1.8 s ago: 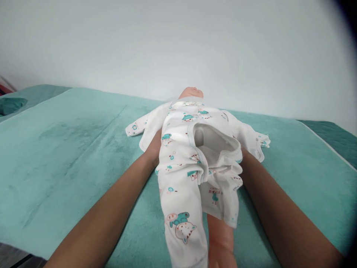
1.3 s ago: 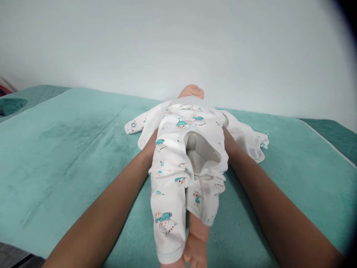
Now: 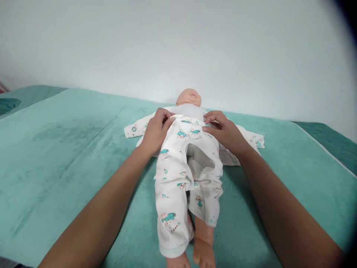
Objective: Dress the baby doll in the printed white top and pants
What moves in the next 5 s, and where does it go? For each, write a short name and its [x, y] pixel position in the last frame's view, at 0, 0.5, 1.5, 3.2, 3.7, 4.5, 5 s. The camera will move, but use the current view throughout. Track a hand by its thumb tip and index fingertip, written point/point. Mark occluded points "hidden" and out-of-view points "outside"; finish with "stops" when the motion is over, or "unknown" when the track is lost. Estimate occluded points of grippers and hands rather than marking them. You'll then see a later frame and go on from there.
printed white baby pants: [187, 170] [188, 163] [187, 163] hidden [194, 168] [191, 161] [191, 158]
left hand: [175, 118]/[171, 119] [172, 106]/[170, 108] [168, 121]/[174, 114] unknown
right hand: [203, 129]/[206, 125] [200, 108]/[204, 113] [209, 124]/[206, 117] unknown

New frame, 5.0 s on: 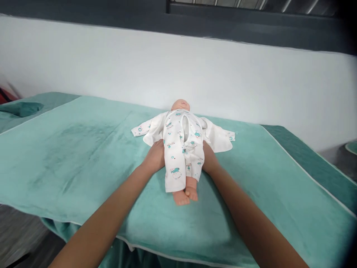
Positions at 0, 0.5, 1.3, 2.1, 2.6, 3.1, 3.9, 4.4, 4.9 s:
printed white baby pants: [183, 146] [180, 152] [182, 158] [182, 158] [182, 162] [182, 163] stops
printed white baby top: [160, 124] [160, 124] [204, 136] [190, 134] stops
left hand: [173, 152]/[174, 149] [166, 151]/[165, 152] [151, 157]/[155, 160] [152, 157]/[155, 157] stops

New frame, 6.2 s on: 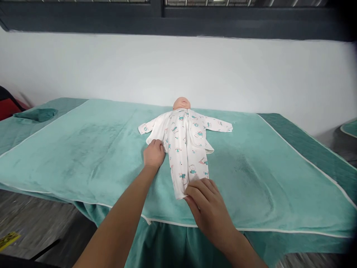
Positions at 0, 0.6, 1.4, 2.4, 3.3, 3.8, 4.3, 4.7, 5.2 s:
printed white baby top: [191, 125] [191, 125] [181, 129] [180, 129] [183, 135] stops
left hand: [160, 145]/[162, 146] [159, 145]/[162, 147] [155, 136]/[148, 134] [170, 142]/[172, 137] [180, 105]/[183, 108] [181, 108]/[182, 109] [182, 103]/[183, 106] stops
right hand: [187, 195]/[185, 198] [197, 201]/[196, 205] [183, 113]/[183, 108] [187, 115]/[177, 117] [185, 111]/[188, 111] [187, 112]/[188, 115] [187, 102]/[185, 106] [185, 104]/[182, 106] [181, 110]/[180, 108]

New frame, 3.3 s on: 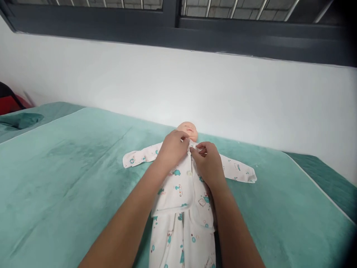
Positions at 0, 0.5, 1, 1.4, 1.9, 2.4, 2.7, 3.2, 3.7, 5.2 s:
left hand: [186, 140]/[190, 144] [187, 142]/[188, 143] [189, 137]/[189, 140] [190, 137]/[189, 139] [190, 139]/[189, 137] [185, 141]/[188, 139] [186, 142]/[191, 143] [182, 148]/[187, 149] [190, 153]/[186, 158] [187, 154]/[188, 151]
right hand: [192, 149]/[196, 149] [194, 149]/[196, 153] [196, 137]/[193, 140] [193, 138]/[189, 139] [186, 146]/[185, 142] [194, 141]/[194, 140] [190, 144]/[192, 141] [186, 159]/[195, 165] [193, 152]/[195, 157] [189, 160]/[190, 154]

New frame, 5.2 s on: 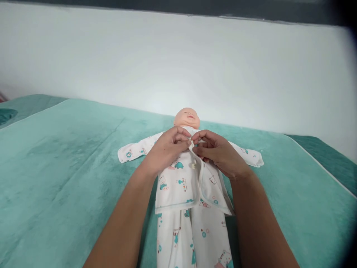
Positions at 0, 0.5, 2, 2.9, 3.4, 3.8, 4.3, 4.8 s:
printed white baby top: [191, 173] [191, 172] [191, 171] [197, 174] [199, 176] [200, 176] [198, 176] [196, 176]
left hand: [191, 142]/[191, 139] [191, 140]/[191, 137] [189, 141]/[188, 137] [198, 171]/[195, 174] [203, 172]/[199, 173] [201, 171]/[198, 171] [200, 169]/[197, 171] [198, 171]/[196, 171]
right hand: [194, 149]/[194, 142] [193, 147]/[194, 142] [193, 141]/[193, 138] [210, 173]/[215, 180] [217, 189]/[210, 177] [212, 169]/[215, 176] [201, 175]/[207, 173] [198, 180]/[206, 175]

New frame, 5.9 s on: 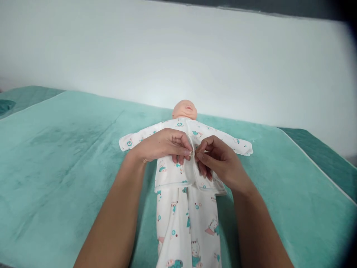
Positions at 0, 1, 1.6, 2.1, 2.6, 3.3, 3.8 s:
left hand: [192, 153]/[190, 153] [199, 155]/[193, 152] [192, 154]/[192, 151] [192, 153]/[192, 150] [191, 154]/[194, 146] [189, 154]/[190, 146] [194, 151]/[186, 147]
right hand: [199, 152]/[203, 152] [194, 156]/[197, 153] [193, 158]/[194, 150] [197, 152]/[195, 148] [196, 153]/[195, 150] [196, 154]/[193, 150] [197, 151]/[195, 148]

